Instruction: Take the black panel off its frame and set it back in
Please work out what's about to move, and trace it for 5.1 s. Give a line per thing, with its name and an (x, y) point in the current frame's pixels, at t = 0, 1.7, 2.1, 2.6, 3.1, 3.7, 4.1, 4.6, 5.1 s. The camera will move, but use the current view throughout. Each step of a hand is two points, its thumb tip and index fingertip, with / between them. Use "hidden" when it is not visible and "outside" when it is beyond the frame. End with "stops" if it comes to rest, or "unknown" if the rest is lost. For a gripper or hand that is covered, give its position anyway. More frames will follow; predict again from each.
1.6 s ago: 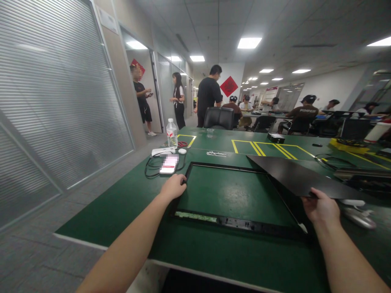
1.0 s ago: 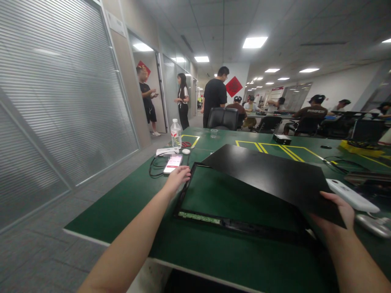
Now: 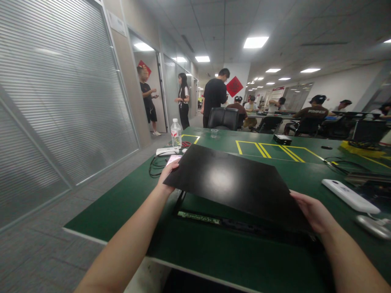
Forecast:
left hand: (180, 165)/(185, 158) (181, 166)/(183, 156) (183, 167)/(185, 158) (186, 170)/(188, 163) (186, 174)/(188, 167) (188, 177)/(189, 170) stops
right hand: (287, 195)/(280, 190) (289, 192)/(287, 191) (291, 193)/(290, 193) (292, 194)/(292, 195) stops

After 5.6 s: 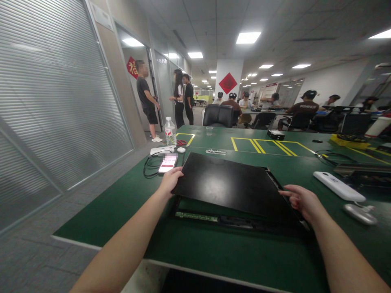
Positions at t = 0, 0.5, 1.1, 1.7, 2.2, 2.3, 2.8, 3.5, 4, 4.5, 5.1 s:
right hand: (285, 187)/(286, 187) (287, 187)/(288, 187) (289, 187)/(291, 187) (289, 187)/(293, 188) (286, 188)/(287, 190) (286, 189)/(287, 190) (282, 189)/(283, 193) stops

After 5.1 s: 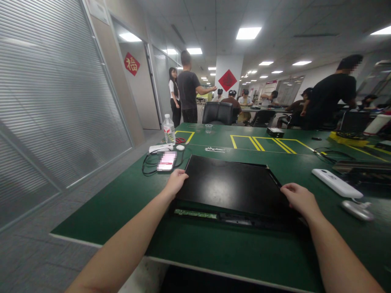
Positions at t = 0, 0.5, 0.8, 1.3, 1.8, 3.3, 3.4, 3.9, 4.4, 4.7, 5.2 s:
left hand: (187, 177)/(186, 173) (188, 177)/(187, 173) (189, 177)/(191, 172) (188, 177)/(190, 171) (190, 174)/(190, 169) (187, 183)/(187, 182) (187, 183)/(187, 183) (186, 181)/(187, 182) (183, 180)/(185, 175) (183, 180)/(181, 176) (182, 182)/(180, 181)

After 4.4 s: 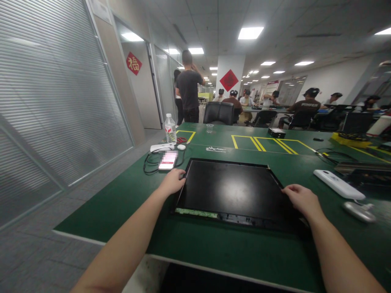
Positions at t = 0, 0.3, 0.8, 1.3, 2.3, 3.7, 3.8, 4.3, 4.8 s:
flat black rectangular panel: (230, 188) (231, 188) (230, 188) (230, 188) (228, 183) (228, 181) stops
left hand: (184, 179)/(186, 174) (184, 180)/(182, 176) (183, 181)/(181, 180) (181, 183)/(180, 187) (188, 171)/(180, 172) (192, 171)/(189, 168) (193, 170)/(190, 167) stops
right hand: (284, 189)/(284, 193) (284, 189)/(284, 193) (284, 189)/(284, 193) (289, 189)/(287, 191) (285, 193)/(281, 191) (288, 198)/(280, 191) stops

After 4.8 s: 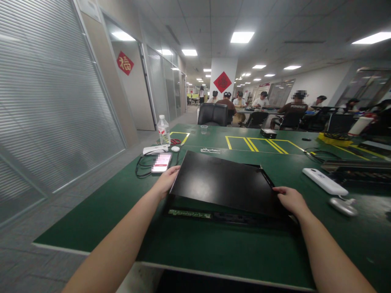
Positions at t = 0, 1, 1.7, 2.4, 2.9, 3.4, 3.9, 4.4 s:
flat black rectangular panel: (223, 181) (223, 176) (228, 171) (243, 174) (285, 169) (300, 174) (304, 175) (299, 173)
left hand: (186, 170)/(184, 169) (185, 172)/(180, 165) (180, 167)/(179, 163) (187, 170)/(185, 169) (184, 178)/(184, 175) (184, 181)/(185, 177) (177, 185)/(182, 177) (175, 186)/(182, 178)
right hand: (280, 196)/(272, 190) (276, 188)/(272, 188) (287, 177)/(277, 173) (298, 179)/(289, 183) (303, 180)/(313, 181) (309, 183)/(322, 183) (310, 185)/(323, 185) (303, 184)/(316, 184)

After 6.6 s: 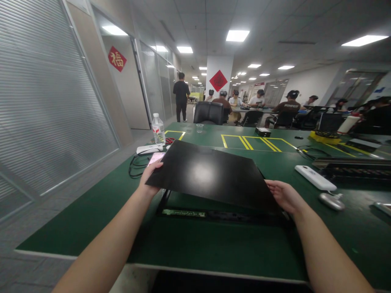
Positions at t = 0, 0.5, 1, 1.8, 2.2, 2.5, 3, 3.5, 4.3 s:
flat black rectangular panel: (211, 173) (211, 172) (212, 174) (218, 178) stops
left hand: (164, 164)/(171, 157) (167, 165)/(172, 157) (171, 167)/(175, 158) (176, 170)/(180, 162) (177, 172)/(180, 164) (177, 172)/(180, 164) (177, 174)/(179, 167) stops
right hand: (266, 184)/(262, 181) (269, 184)/(269, 180) (271, 184)/(275, 180) (273, 184)/(276, 182) (272, 184)/(275, 182) (273, 186)/(273, 184) (272, 187)/(271, 186) stops

